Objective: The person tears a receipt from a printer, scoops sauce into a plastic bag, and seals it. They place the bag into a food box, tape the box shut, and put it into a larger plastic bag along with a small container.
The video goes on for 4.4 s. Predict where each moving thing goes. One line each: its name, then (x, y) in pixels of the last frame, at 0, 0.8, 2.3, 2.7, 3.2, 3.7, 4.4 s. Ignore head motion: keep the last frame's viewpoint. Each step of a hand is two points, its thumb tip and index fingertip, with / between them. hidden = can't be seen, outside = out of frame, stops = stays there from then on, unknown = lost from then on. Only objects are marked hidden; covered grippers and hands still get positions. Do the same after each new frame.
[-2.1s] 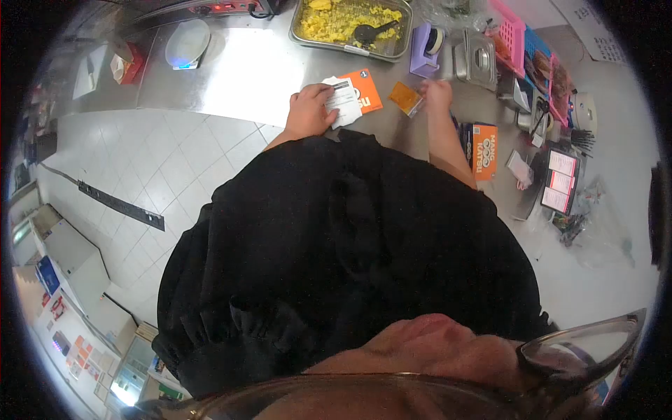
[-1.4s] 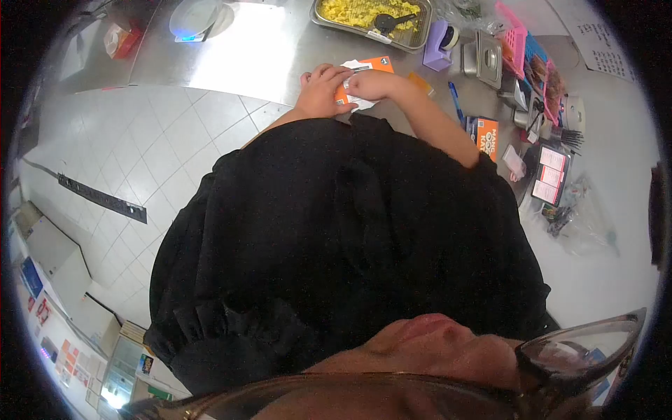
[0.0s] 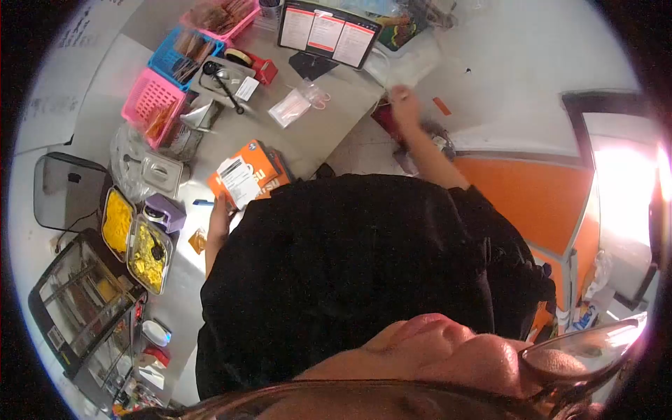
orange food box with receipt: (243, 176) (227, 166) stops
large clear plastic bag: (404, 68) (405, 76) (277, 164) (244, 278) (213, 298) (216, 301) (226, 326)
left hand: (219, 193)/(230, 189) (216, 190)/(227, 189) (238, 208)/(227, 152) (196, 300)/(200, 292) (207, 303)/(212, 300) (194, 316)/(193, 317) (213, 321)/(203, 315)
right hand: (390, 92)/(389, 89) (420, 62)/(419, 56) (295, 138)/(282, 130) (287, 224)/(267, 223) (231, 290)/(234, 280) (232, 278)/(240, 275) (233, 320)/(244, 319)

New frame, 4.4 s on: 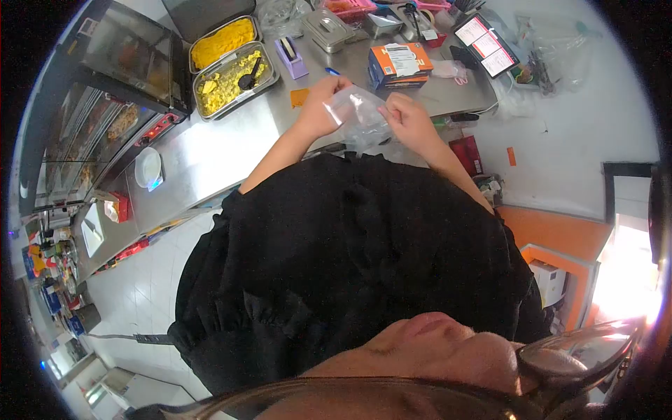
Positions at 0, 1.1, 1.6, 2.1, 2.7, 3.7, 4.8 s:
large clear plastic bag: (359, 118) (360, 124) (365, 117) (386, 107) (374, 107) (368, 107) (366, 129)
left hand: (360, 97)/(349, 90) (323, 112)/(329, 98) (314, 98)/(323, 95) (338, 84)/(346, 88) (319, 77)/(318, 83) (345, 111)/(338, 115) (365, 93)/(368, 89)
right hand: (381, 112)/(400, 114) (402, 118)/(408, 122) (423, 112)/(420, 124) (430, 103)/(422, 112) (422, 116)/(424, 128) (406, 120)/(405, 139) (394, 115)/(405, 104)

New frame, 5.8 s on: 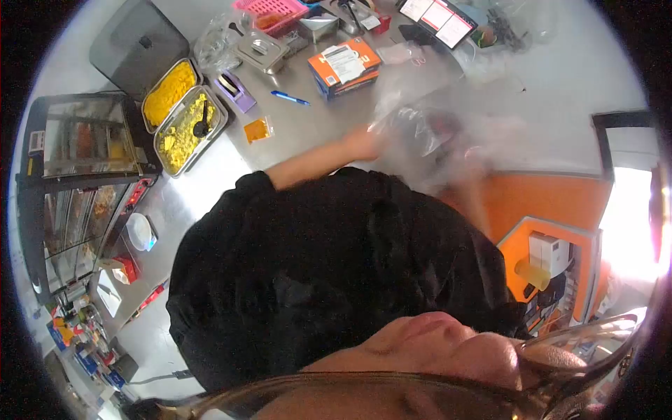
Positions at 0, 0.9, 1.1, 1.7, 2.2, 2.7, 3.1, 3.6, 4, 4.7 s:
orange food box with receipt: (344, 63) (344, 63) (344, 63) (344, 63) (353, 69) (352, 74) (228, 161) (245, 161) stops
orange food box: (351, 85) (351, 85) (351, 85) (351, 85) (322, 84) (305, 70) (261, 124) (220, 190) (220, 190) hidden
large clear plastic bag: (425, 134) (245, 172) (220, 169) (213, 188) (220, 177) (220, 177) (220, 177) (239, 187) (235, 191) (226, 177)
orange sauce packet: (257, 130) (257, 130) (257, 130) (257, 130) (257, 130) (257, 130) (259, 128) (262, 126) (229, 140) (245, 159)
left hand: (376, 152)/(376, 149) (183, 216)/(188, 206) (199, 209)/(192, 205) (198, 207)/(190, 193) (287, 89)/(289, 93) (311, 62)/(310, 76) (182, 178)/(202, 184) (196, 212)/(196, 216) (195, 214)/(195, 215) (165, 198)/(167, 198)
right hand: (459, 176)/(460, 172) (315, 115)/(319, 120) (241, 112)/(244, 113) (231, 177)/(215, 163) (371, 46)/(370, 53) (357, 56)/(346, 63) (214, 137)/(215, 146) (252, 130)/(258, 121) (206, 153)/(209, 148) (229, 136)/(239, 134)

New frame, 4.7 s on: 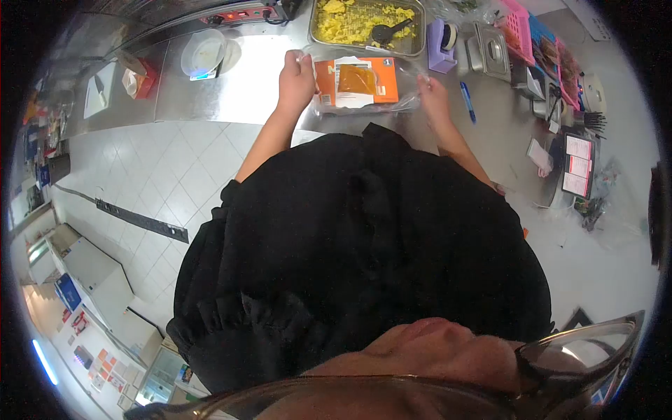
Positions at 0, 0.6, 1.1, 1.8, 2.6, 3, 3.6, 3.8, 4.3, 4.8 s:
large clear plastic bag: (364, 97) (447, 104) (453, 106) (453, 106) (455, 116) (454, 118) (465, 113) stops
blue pack of small plastic bags: hidden hidden hidden hidden hidden hidden (587, 181) (587, 181) (590, 181) (627, 173)
small clear plastic wrapper: hidden hidden (529, 79) (543, 80) (574, 71) hidden hidden hidden hidden hidden
left hand: (311, 58)/(307, 59) (444, 65)/(443, 71) (473, 77)/(468, 81) (451, 81)/(446, 82) (460, 100)/(454, 86) (454, 130)/(458, 98) (509, 35)/(496, 11) (582, 111)/(581, 95) (587, 158)/(587, 148) (624, 195)/(638, 178)
right hand: (417, 78)/(419, 83) (536, 110)/(525, 95) (534, 78)/(532, 78) (559, 74)/(558, 72) (576, 76)/(576, 75) (424, 134)/(420, 125) (578, 216)/(577, 215) (595, 216)/(594, 216) (594, 198)/(592, 200) (629, 214)/(627, 210)

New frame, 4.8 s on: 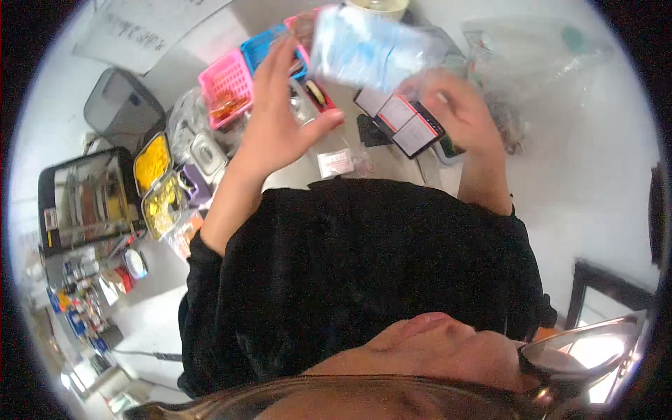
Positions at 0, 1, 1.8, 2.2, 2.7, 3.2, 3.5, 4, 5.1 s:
blue pack of small plastic bags: (370, 50) (355, 140) (357, 145) (354, 142) (354, 142) hidden hidden hidden hidden
small clear plastic bag: hidden hidden hidden (392, 111) (371, 121) (319, 168) (268, 135) (248, 126) (264, 156)
left hand: (335, 117)/(305, 51) (345, 146)/(342, 136) (347, 150)/(345, 139) (344, 153)/(343, 141) (349, 140)/(347, 126) (307, 147)/(325, 152) (268, 126)/(284, 122) (218, 154)/(206, 150) (258, 168)/(249, 172)
right hand: (423, 101)/(419, 98) (387, 121)/(380, 110) (388, 133)/(388, 128) (409, 92)/(404, 90) (387, 125)/(380, 103) (368, 119)/(379, 104) (293, 206)/(289, 181) (261, 131)/(262, 127) (276, 155)/(279, 152)

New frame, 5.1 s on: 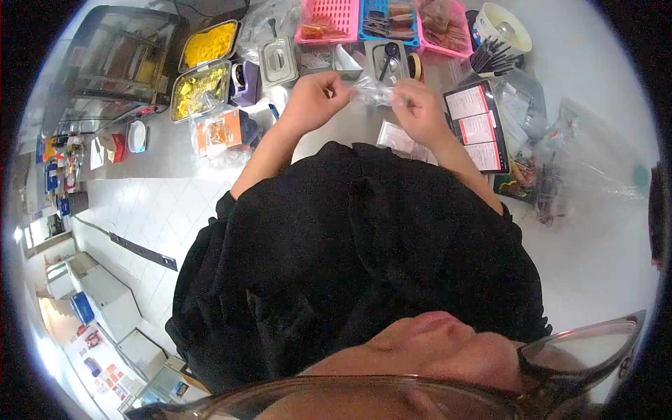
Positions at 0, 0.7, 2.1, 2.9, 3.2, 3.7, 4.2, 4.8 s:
small clear plastic bag: (372, 93) (365, 111) (365, 104) (361, 97) (342, 124) stops
left hand: (356, 100)/(343, 99) (368, 98)/(369, 84) (365, 109)/(371, 99) (329, 95)/(323, 100) (317, 121)/(314, 121) (330, 118)/(329, 111) stops
right hand: (389, 100)/(391, 99) (374, 114)/(367, 102) (383, 111)/(381, 108) (390, 99)/(397, 103) (399, 112)/(406, 106) (513, 26)/(510, 22) (513, 25)/(511, 21) (513, 26)/(518, 26)

